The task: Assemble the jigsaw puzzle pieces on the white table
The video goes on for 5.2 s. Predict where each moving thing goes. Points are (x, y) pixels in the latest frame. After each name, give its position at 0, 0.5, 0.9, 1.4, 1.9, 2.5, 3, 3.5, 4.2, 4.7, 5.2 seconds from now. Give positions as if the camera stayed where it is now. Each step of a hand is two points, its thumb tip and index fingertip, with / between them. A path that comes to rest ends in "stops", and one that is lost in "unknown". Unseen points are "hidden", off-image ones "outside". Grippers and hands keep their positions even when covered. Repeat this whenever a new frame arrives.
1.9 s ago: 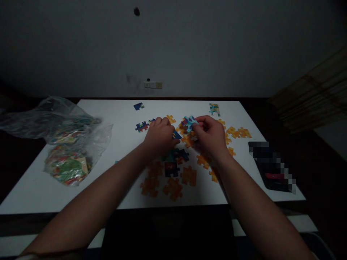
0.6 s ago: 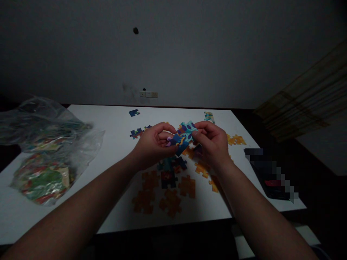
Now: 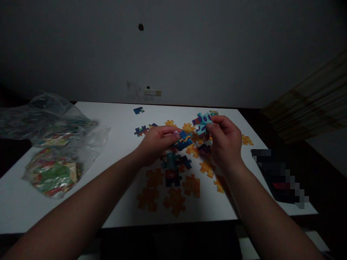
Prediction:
dark blue puzzle piece with yellow markings: (183, 140) (184, 142) (177, 140) (183, 152) stops
turquoise puzzle piece with purple patch: (203, 122) (191, 130) (204, 130) (192, 134) (180, 159) (189, 150) (192, 144) (191, 142) (188, 141) (189, 138) (193, 135)
teal puzzle piece with white and red details: hidden hidden hidden hidden (145, 158) (145, 158) (145, 158) (146, 158) (145, 151) (144, 150) (141, 148)
left hand: (183, 139)/(183, 135) (185, 148)/(182, 136) (179, 142)/(180, 131) (173, 135)/(178, 132) (159, 129)/(165, 129) (135, 133)/(144, 133) (141, 151)/(146, 146) (140, 162)/(145, 157) (141, 154)/(154, 153) (137, 151)/(150, 149) (142, 155)/(145, 144)
right hand: (205, 124)/(207, 123) (194, 130)/(196, 128) (207, 127)/(204, 125) (197, 131)/(196, 134) (176, 166)/(173, 155) (193, 146)/(197, 150) (194, 138)/(200, 142) (194, 136)/(197, 140) (193, 134)/(195, 137) (195, 131)/(194, 133) (200, 130)/(196, 131)

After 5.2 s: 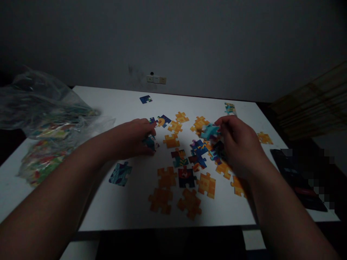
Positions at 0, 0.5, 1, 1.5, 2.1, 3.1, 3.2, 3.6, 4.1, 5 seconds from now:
turquoise puzzle piece with purple patch: (210, 131) (212, 136) (208, 139) (208, 132) (209, 131) (199, 139) stops
teal puzzle piece with white and red details: (151, 143) (153, 143) (163, 135) (163, 139) (169, 143) (180, 148) stops
left hand: (151, 151)/(154, 139) (150, 151)/(153, 140) (167, 148)/(170, 128) (169, 153)/(172, 133) (172, 156)/(175, 138) (183, 159)/(185, 145) (183, 159)/(185, 145) (182, 157)/(184, 143) (184, 156)/(184, 143) (185, 156)/(184, 143)
right hand: (221, 126)/(215, 126) (216, 137)/(209, 132) (210, 150)/(202, 140) (209, 131)/(216, 125) (210, 132)/(219, 126) (199, 141)/(203, 132) (199, 142)/(203, 132) (197, 142)/(204, 134) (195, 146)/(203, 136) (195, 145)/(204, 136)

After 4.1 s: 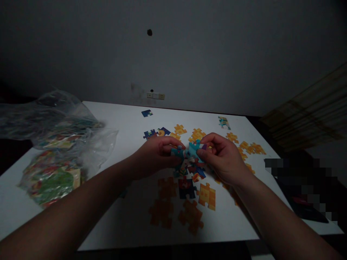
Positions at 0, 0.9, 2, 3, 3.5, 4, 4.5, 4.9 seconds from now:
turquoise puzzle piece with purple patch: (195, 149) (196, 148) (205, 142) (258, 145) (238, 147) (202, 145) (200, 146) (200, 147)
teal puzzle piece with white and red details: (179, 153) (179, 154) (172, 146) (159, 133) (138, 126) (137, 122) (141, 125) (144, 129)
left hand: (184, 164)/(183, 152) (185, 164)/(184, 152) (181, 155)/(178, 144) (163, 125)/(159, 128) (149, 128)/(146, 121) (135, 109)/(140, 116) (149, 134)/(144, 120) (150, 139)/(149, 121)
right hand: (193, 154)/(201, 146) (194, 153)/(201, 145) (203, 143)/(208, 138) (264, 124)/(248, 133) (237, 131)/(232, 139) (205, 146)/(205, 151) (202, 150)/(201, 151) (201, 151)/(201, 150)

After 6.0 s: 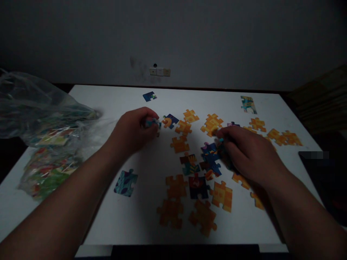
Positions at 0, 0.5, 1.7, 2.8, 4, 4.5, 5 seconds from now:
dark blue puzzle piece with yellow markings: (210, 152) (210, 152) (210, 152) (210, 152) (213, 151) (194, 152) (169, 136)
turquoise puzzle piece with purple patch: (220, 142) (220, 141) (233, 123) (228, 123) (162, 163) stops
teal puzzle piece with white and red details: (152, 123) (158, 134) (155, 131) (154, 133) hidden (164, 142) (164, 142)
left hand: (154, 127)/(156, 121) (157, 134)/(160, 128) (160, 135)/(159, 131) (158, 138)/(159, 130) (166, 156)/(174, 157) (191, 158)/(188, 155) (168, 134)/(160, 142)
right hand: (225, 141)/(216, 136) (226, 140)/(219, 137) (245, 128)/(238, 121) (249, 130)/(228, 120) (217, 154)/(211, 153) (210, 162)/(207, 157) outside

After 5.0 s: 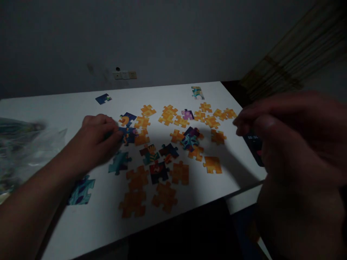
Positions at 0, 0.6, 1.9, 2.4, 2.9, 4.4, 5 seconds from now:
dark blue puzzle piece with yellow markings: (127, 134) (120, 131) (123, 133) (113, 129) (103, 124) hidden (95, 117)
light blue puzzle piece with dark spots: (189, 142) (187, 144) (198, 180) stops
purple puzzle piece with navy edge: (192, 133) (192, 133) (189, 134) (191, 88) (161, 125) (159, 133) (159, 133)
left hand: (121, 133)/(118, 142) (115, 129)/(112, 138) (118, 131)/(111, 143) unknown
right hand: (255, 126)/(240, 122) (192, 152)/(185, 149) (200, 138)/(184, 135) (188, 93)/(185, 83) (162, 126)/(159, 119) (174, 122)/(171, 124) (185, 126)/(186, 129)

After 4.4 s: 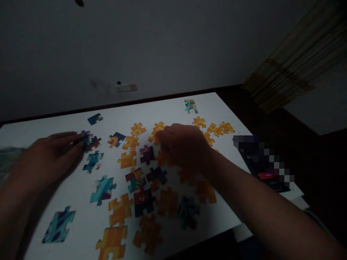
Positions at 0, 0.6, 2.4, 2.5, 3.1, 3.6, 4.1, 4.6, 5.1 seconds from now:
orange face-down puzzle piece: (168, 201) (168, 201) (168, 201) (168, 201) hidden hidden (144, 176) (134, 163) (135, 161)
orange face-down puzzle piece: (187, 177) (187, 177) (187, 177) (187, 177) (186, 175) (178, 165) (165, 151) (161, 147) (155, 150)
right hand: (162, 144)/(160, 144) (174, 147)/(177, 149) (191, 180)/(197, 169) (191, 181)/(197, 169) (190, 180)/(193, 168) (189, 180)/(188, 178) (158, 160)/(163, 145) (159, 150)/(155, 140) (157, 152)/(157, 138)

